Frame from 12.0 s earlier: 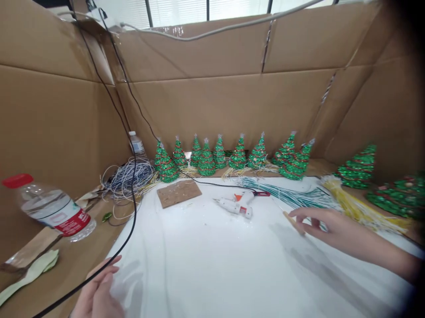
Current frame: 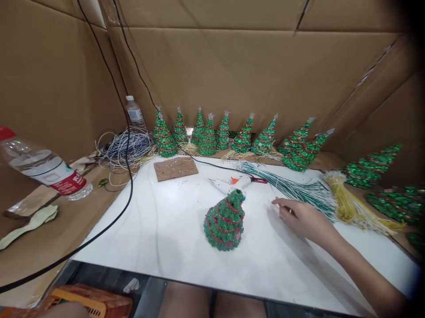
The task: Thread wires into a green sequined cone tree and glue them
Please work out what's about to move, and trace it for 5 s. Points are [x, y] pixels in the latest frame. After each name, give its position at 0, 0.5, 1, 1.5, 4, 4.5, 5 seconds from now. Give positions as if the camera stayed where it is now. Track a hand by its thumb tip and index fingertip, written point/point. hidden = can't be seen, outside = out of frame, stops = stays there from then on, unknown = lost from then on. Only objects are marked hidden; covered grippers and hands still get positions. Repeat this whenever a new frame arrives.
green sequined cone tree without a star: [225, 222] [225, 222] [251, 219] [287, 199] [262, 193] stops
wooden-handled hook tool: [276, 208] [253, 183] [287, 179] [352, 173] [207, 210] [208, 211] [210, 212]
right hand: [282, 206]/[273, 203] [241, 207]/[246, 188] [273, 193]/[277, 180] [319, 186]/[323, 177] [212, 217]/[205, 213] unknown

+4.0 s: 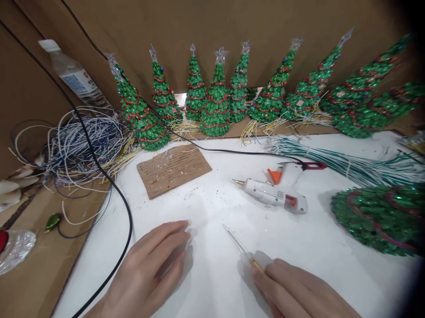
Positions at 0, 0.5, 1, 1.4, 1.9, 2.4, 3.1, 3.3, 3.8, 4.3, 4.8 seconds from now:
wooden-handled hook tool: [252, 260] [254, 258] [256, 256] [256, 257] [251, 250] [260, 255] [265, 254] [260, 257] [258, 253] [260, 253] [256, 261]

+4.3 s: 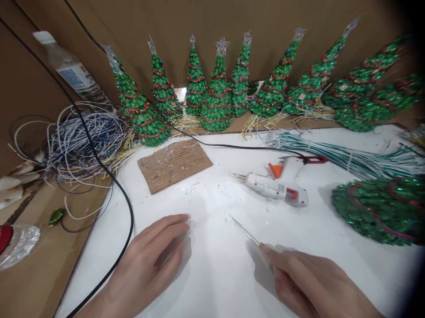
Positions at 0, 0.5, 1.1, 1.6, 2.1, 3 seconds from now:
wooden-handled hook tool: [261, 245] [258, 252] [256, 253] [256, 249] [256, 252] [256, 253]
right hand: [286, 273]/[266, 256] [282, 280]/[262, 257] [283, 283]/[261, 260] [276, 275]/[257, 255] [280, 283]/[261, 263] [280, 282]/[261, 261]

